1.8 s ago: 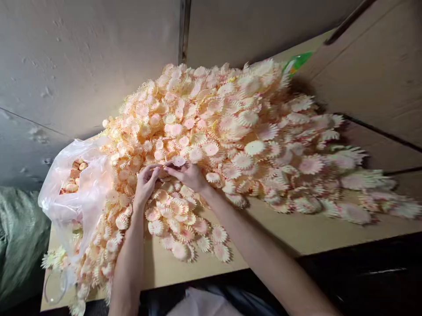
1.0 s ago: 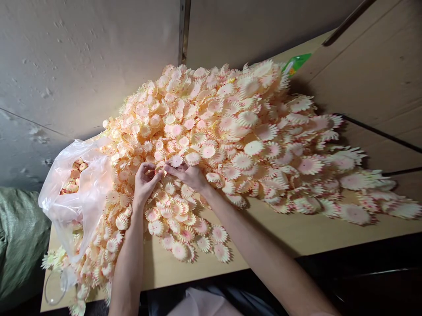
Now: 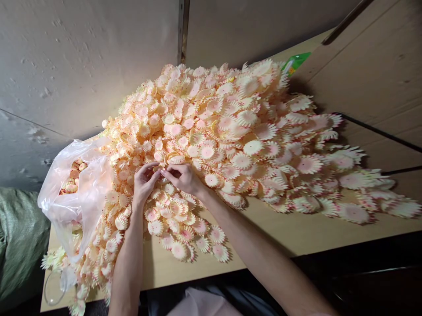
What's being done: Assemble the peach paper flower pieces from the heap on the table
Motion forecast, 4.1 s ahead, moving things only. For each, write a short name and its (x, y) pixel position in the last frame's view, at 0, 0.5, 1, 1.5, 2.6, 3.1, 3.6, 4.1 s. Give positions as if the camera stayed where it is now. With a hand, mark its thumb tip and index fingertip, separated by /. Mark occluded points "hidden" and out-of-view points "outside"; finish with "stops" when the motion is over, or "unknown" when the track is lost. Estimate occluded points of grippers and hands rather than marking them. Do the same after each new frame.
left hand: (161, 172)/(159, 165) (161, 171)/(159, 165) (161, 171)/(158, 164) (161, 171)/(158, 164) (159, 169)/(159, 164) (160, 170)/(160, 165) (168, 182)/(162, 169) (166, 179)/(165, 170)
right hand: (163, 173)/(165, 179) (163, 172)/(160, 166) (162, 172)/(162, 174) (163, 171)/(163, 173) (165, 170)/(165, 173) (167, 169)/(164, 172) (164, 173)/(164, 175) (166, 173)/(163, 178)

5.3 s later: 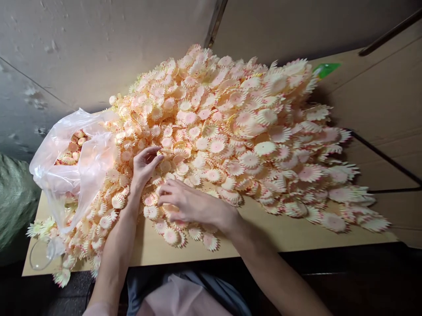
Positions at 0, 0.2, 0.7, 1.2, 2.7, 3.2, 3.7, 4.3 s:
small layered peach paper flower: (159, 154) (158, 153) (160, 150) (164, 155) (172, 158) (165, 160) (170, 159) (164, 156)
pink-centered serrated paper flower piece: (210, 241) (210, 241) (210, 241) (212, 258) hidden hidden hidden hidden
left hand: (163, 157)/(161, 149) (164, 156)/(160, 149) (164, 155)/(162, 148) (168, 161)/(164, 151) (175, 173)/(174, 151) (174, 168)/(171, 155) (175, 171)/(172, 150) (169, 162)/(168, 154)
right hand: (167, 213)/(162, 209) (178, 181)/(170, 179) (185, 206)/(185, 212) (212, 247)/(194, 218) (170, 162)/(171, 153) (174, 155)/(171, 163) (170, 159)/(176, 158) (171, 152)/(169, 159)

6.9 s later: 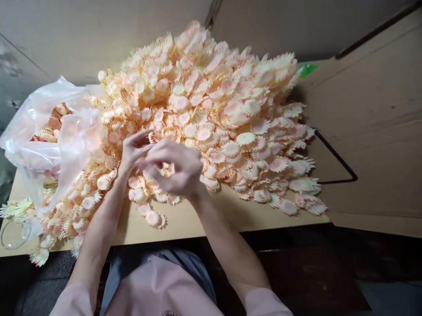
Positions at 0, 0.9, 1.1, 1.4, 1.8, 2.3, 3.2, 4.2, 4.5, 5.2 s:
left hand: (157, 146)/(153, 131) (158, 152)/(156, 137) (157, 147)/(155, 137) (157, 145)/(151, 143) (154, 140)/(153, 143) (152, 137)/(152, 141) (142, 130)/(142, 135) (153, 137)/(150, 139) stops
right hand: (154, 149)/(154, 153) (157, 141)/(157, 143) (157, 141)/(157, 144) (157, 142)/(156, 145) (158, 141)/(158, 144) (163, 135)/(164, 141) (167, 135)/(169, 140) (159, 136)/(155, 138) stops

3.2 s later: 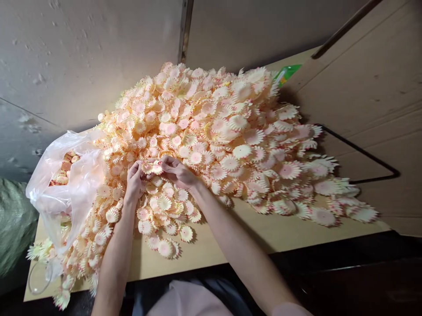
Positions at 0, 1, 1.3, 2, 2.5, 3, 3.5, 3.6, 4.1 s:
left hand: (141, 162)/(142, 165) (152, 166)/(151, 167) (153, 167)/(151, 168) (151, 166)/(151, 170) (146, 163)/(148, 167) (151, 166)/(152, 171) (143, 162)/(142, 165) (143, 163)/(142, 166) (154, 166)/(149, 172)
right hand: (163, 165)/(167, 168) (157, 166)/(154, 167) (157, 166)/(154, 168) (158, 167)/(154, 168) (162, 159)/(163, 165) (155, 168)/(156, 169) (160, 160)/(161, 164) (158, 162)/(158, 165) (157, 166)/(158, 166)

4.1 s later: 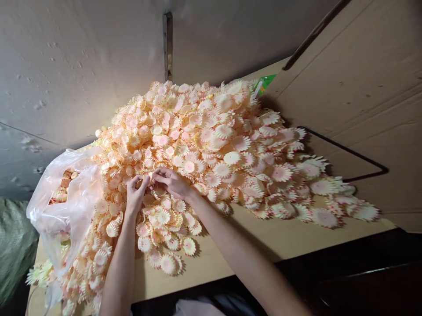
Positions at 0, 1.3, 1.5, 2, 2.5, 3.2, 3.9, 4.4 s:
left hand: (150, 179)/(147, 185) (137, 180)/(138, 189) (138, 179)/(136, 189) (141, 179)/(143, 186) (144, 182)/(142, 189) (141, 178)/(141, 181) (146, 181)/(144, 181) (142, 180)/(145, 187)

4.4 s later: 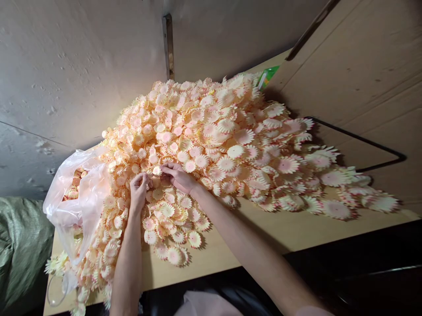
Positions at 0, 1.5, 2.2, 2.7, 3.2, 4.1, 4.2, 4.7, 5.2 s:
small layered peach paper flower: (157, 171) (157, 172) (157, 175) (146, 180) (158, 174) stops
left hand: (147, 175)/(150, 183) (148, 177)/(148, 185) (156, 177)/(152, 176) (146, 176)/(147, 182) (157, 179)/(153, 177) (161, 179)/(154, 183) (159, 178)/(154, 183) (155, 178)/(155, 180) (155, 177)/(153, 179)
right hand: (160, 169)/(161, 169) (161, 168)/(164, 170) (160, 171)/(161, 175) (163, 164)/(169, 166) (160, 170)/(162, 171) unknown

